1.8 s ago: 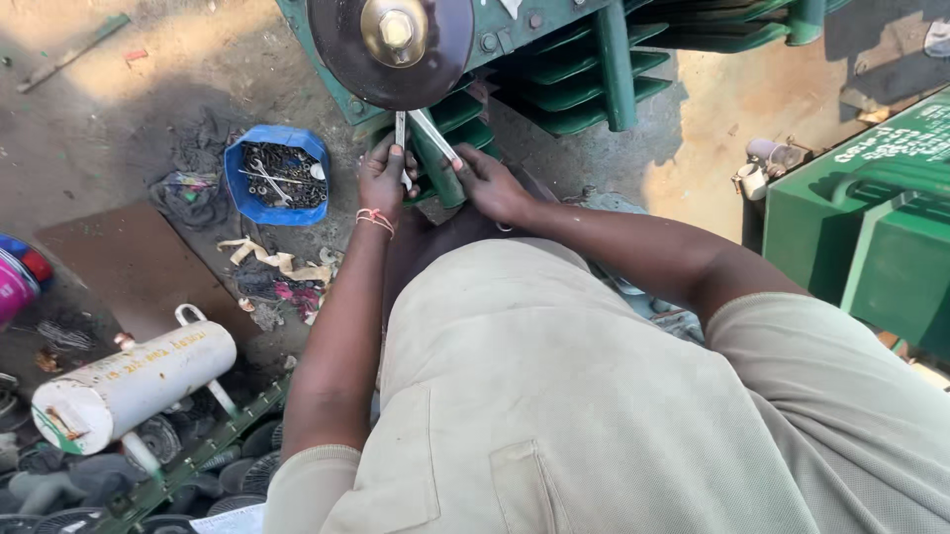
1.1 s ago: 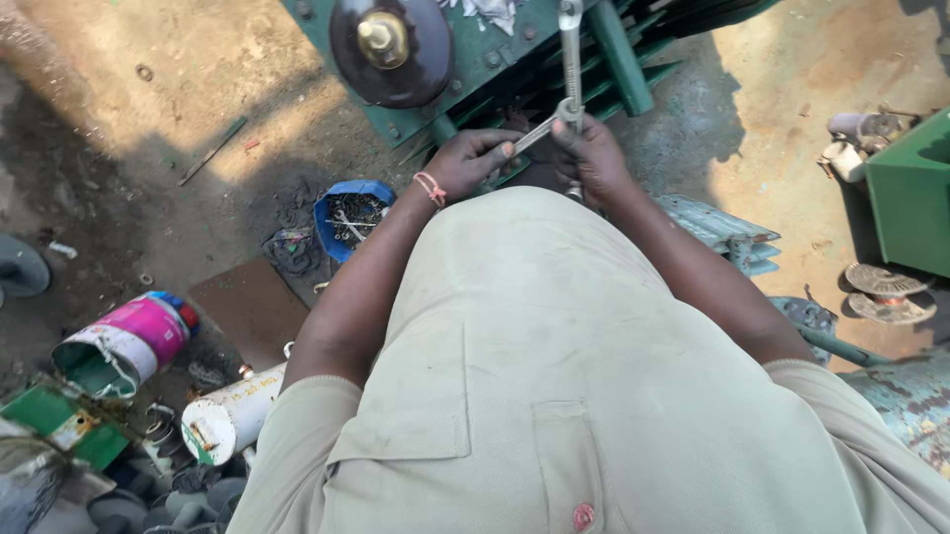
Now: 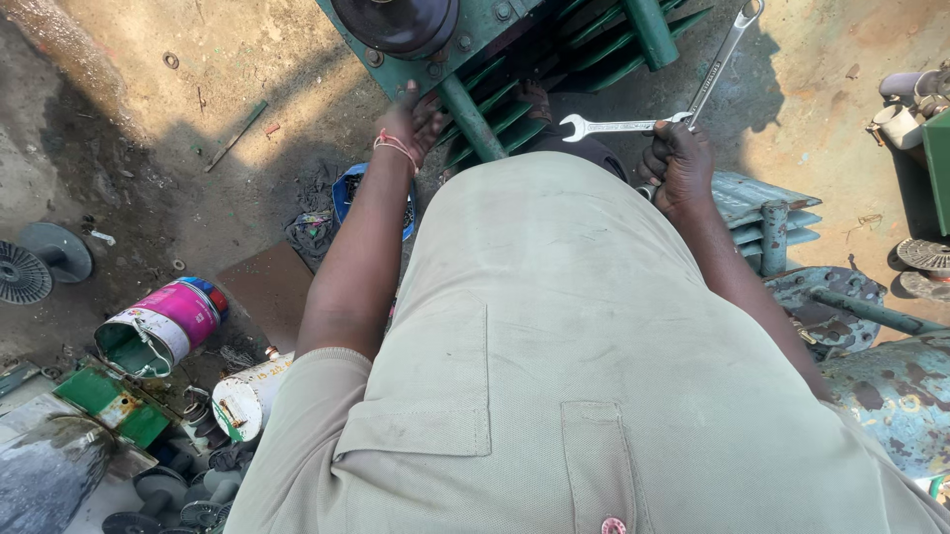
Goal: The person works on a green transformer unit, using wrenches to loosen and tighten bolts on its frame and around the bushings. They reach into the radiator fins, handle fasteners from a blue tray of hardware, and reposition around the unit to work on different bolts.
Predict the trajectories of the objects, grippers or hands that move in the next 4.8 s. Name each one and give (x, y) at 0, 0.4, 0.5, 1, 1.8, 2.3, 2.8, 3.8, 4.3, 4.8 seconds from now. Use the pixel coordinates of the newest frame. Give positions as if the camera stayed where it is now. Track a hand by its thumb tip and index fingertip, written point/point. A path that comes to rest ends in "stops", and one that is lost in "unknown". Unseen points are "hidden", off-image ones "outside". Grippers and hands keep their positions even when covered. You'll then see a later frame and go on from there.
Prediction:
open-ended steel wrench: (626, 126) (637, 146) (642, 155) (617, 124) (478, 128) (464, 102) (471, 95) stops
long double ring spanner: (712, 77) (724, 104) (730, 114) (672, 64) (548, 64) (538, 70) (532, 68) (550, 15) (533, 66) (541, 38)
left hand: (413, 74)/(419, 89) (428, 53)/(453, 44) (427, 60)/(456, 47) (426, 73)/(463, 66) (483, 140)/(484, 136) (472, 116)/(469, 111) (475, 109)/(473, 103) stops
right hand: (660, 126)/(664, 133) (675, 148)/(681, 160) (680, 155)/(687, 168) (638, 117)/(655, 124) (550, 56)/(560, 83) (542, 64)/(555, 89) (535, 63)/(548, 87) (558, 8)/(571, 22) (539, 61)/(550, 70) (542, 31)/(552, 35)

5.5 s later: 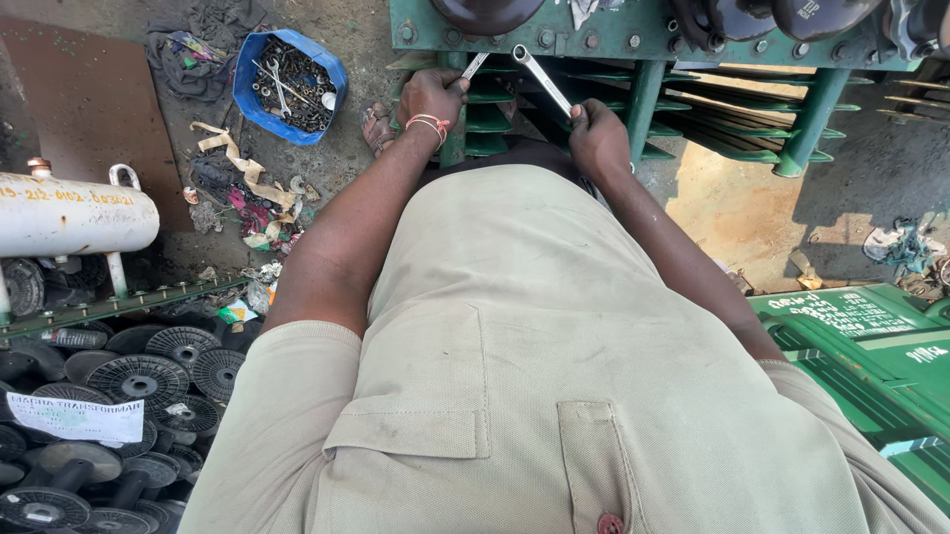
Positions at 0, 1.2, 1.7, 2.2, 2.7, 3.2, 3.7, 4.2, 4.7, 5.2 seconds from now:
open-ended steel wrench: (469, 73) (471, 63) (471, 63) (499, 64) (508, 68) (506, 70) (505, 68) (491, 61) (482, 61) (456, 53)
long double ring spanner: (566, 107) (585, 44) (525, 98) (503, 112) (561, 112) (537, 118) (571, 105) (606, 56) (602, 24) (603, 26)
left hand: (466, 83)/(464, 78) (465, 74)/(466, 70) (466, 75)/(466, 74) (497, 77)/(496, 73) (506, 77)/(505, 73) (503, 79)/(502, 74) (503, 81)/(502, 78) (488, 72)/(483, 64) (480, 73)/(475, 65) (457, 49)/(445, 35)
right hand: (576, 106)/(579, 120) (592, 68)/(589, 35) (527, 116)/(526, 80) (498, 132)/(486, 135) (563, 126)/(553, 138) (535, 130)/(527, 147) (574, 111)/(567, 125) (619, 57)/(618, 47) (632, 25)/(620, 11) (625, 22)/(617, 15)

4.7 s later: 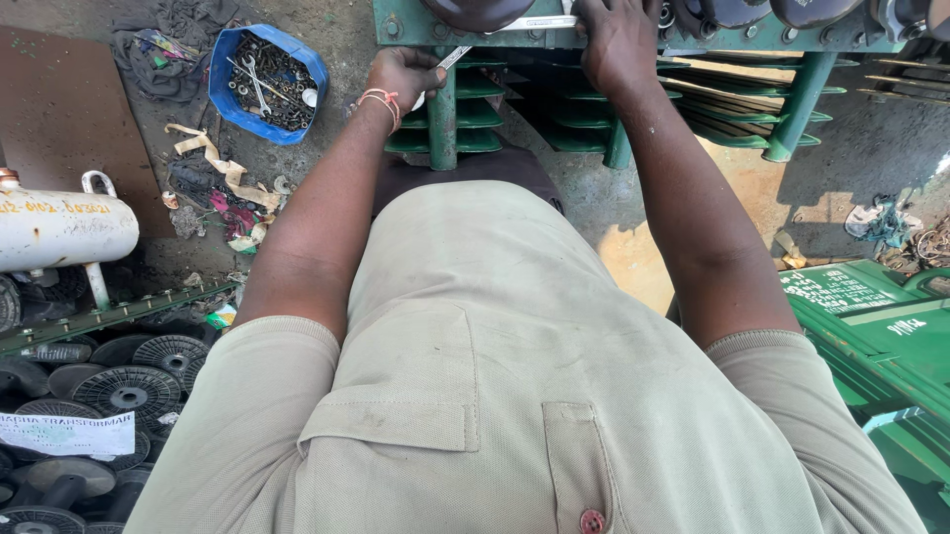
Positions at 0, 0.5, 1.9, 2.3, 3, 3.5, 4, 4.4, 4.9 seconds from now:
open-ended steel wrench: (447, 61) (419, 54) (406, 44) (411, 44) (418, 40) (425, 39) (453, 30) (469, 73) outside
long double ring spanner: (564, 21) (566, 22) (514, 97) (520, 98) (611, 6) (522, 114) (484, 85) (562, 152) (586, 93)
left hand: (445, 73)/(439, 66) (420, 50)/(407, 37) (409, 44)/(397, 16) (414, 42)/(401, 15) (418, 39)/(408, 10) outside/(423, 1) outside (447, 67)/(452, 41) outside
right hand: (594, 21)/(581, 7) (587, 18)/(578, 11) (512, 106)/(511, 115) (526, 100)/(518, 108) (620, 2)/(613, 0) (521, 117)/(515, 117) (489, 86)/(486, 78) (564, 136)/(560, 139) (580, 110)/(590, 73)

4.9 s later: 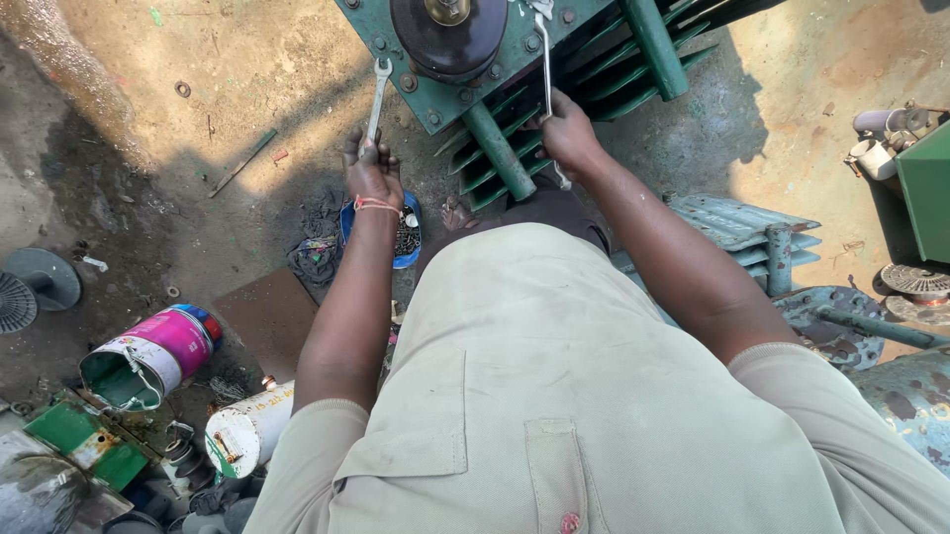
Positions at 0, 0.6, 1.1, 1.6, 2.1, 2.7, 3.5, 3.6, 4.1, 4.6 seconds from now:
open-ended steel wrench: (376, 111) hidden hidden outside outside outside hidden hidden hidden hidden
long double ring spanner: (548, 96) outside stops
left hand: (369, 132)/(354, 121) (437, 87)/(427, 87) (498, 78)/(486, 65) (500, 46)/(492, 49) (495, 64)/(481, 63) (487, 62)/(485, 72) (486, 53)/(490, 75) (487, 57)/(493, 81) (490, 61)/(484, 82) (471, 41)/(491, 67)
right hand: (540, 114)/(532, 83) (556, 22)/(542, 20) (485, 55)/(474, 66) (471, 32)/(442, 34) (470, 18)/(444, 34) (468, 26)/(447, 40) (476, 45)/(456, 61) (480, 47)/(464, 67) (481, 32)/(464, 51) (478, 39)/(461, 55)

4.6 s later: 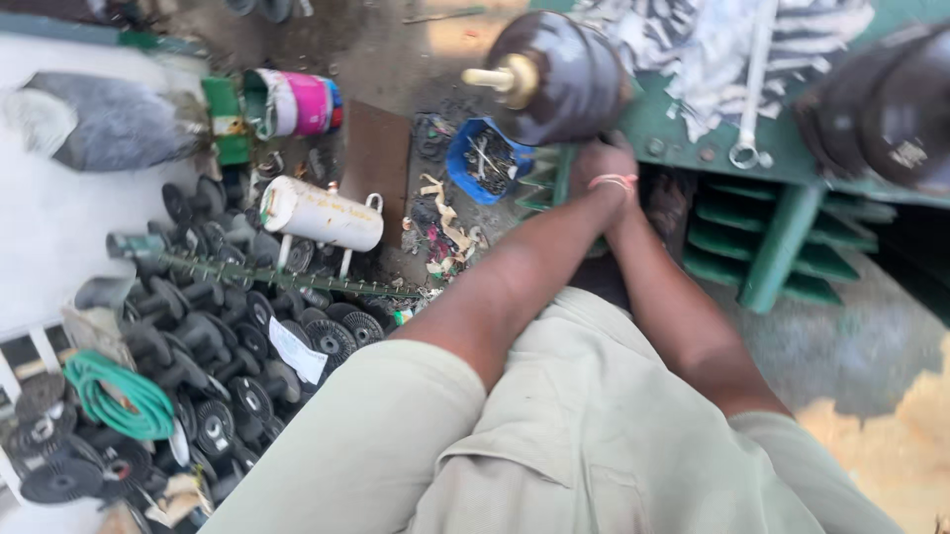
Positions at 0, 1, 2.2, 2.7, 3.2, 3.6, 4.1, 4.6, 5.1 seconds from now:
open-ended steel wrench: hidden hidden (536, 16) (567, 33) (530, 196) (575, 161) (577, 156) (579, 153) (566, 153)
long double ring spanner: (758, 59) (758, 59) (733, 195) (738, 340) (668, 273) (693, 270) (661, 266) (613, 206) (585, 208)
left hand: (607, 119)/(612, 151) (494, 248)/(486, 257) (498, 55)/(490, 18) (529, 50)/(523, 33) (506, 195)/(508, 197) (552, 167)/(555, 165) (555, 158)/(560, 154) (554, 154)/(558, 148) (544, 154)/(546, 149)
right hand: (613, 122)/(587, 123) (705, 99)/(767, 49) (719, 218)/(712, 226) (728, 349)/(708, 356) (674, 289)/(659, 316) (698, 291)/(682, 314) (667, 276)/(662, 297) (626, 211)/(626, 239) (595, 216)/(587, 236)

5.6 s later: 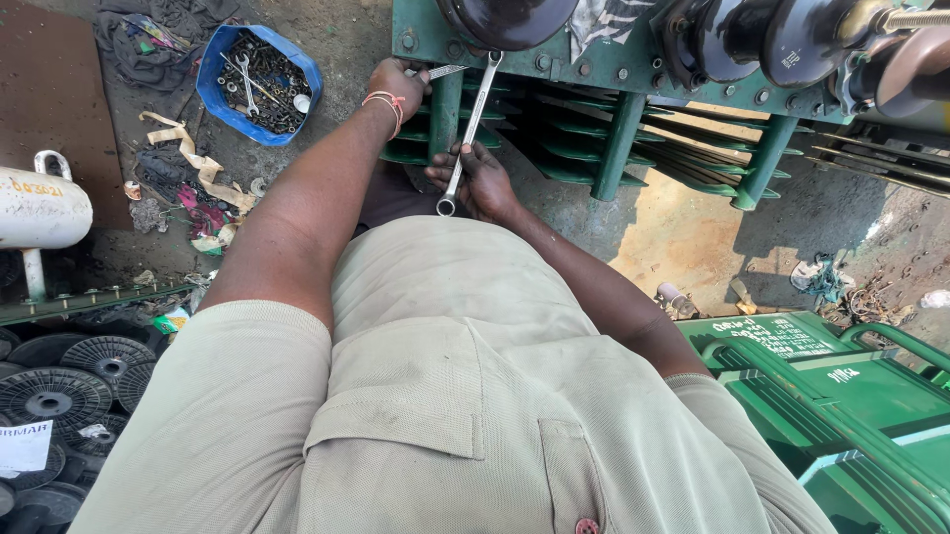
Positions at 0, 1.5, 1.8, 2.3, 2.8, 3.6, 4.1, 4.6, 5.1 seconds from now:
open-ended steel wrench: (439, 71) (436, 78) (426, 74) (410, 77) (408, 66) (405, 67) (410, 76) stops
long double ring spanner: (472, 129) (509, 136) (502, 136) (502, 140) (539, 87) (560, 52) (527, 130) (502, 135) (500, 133)
left hand: (427, 71)/(428, 70) (422, 74)/(425, 72) (420, 66)/(413, 55) (409, 67)/(396, 46) (405, 55)/(384, 24) (407, 46)/(383, 21) (419, 70)/(397, 43) stops
right hand: (468, 144)/(455, 149) (510, 150)/(504, 143) (503, 152)/(494, 142) (504, 156)/(499, 139) (548, 91)/(548, 78) (567, 66)/(566, 48) (529, 142)/(522, 125) (506, 142)/(501, 156) (502, 143)/(499, 153)

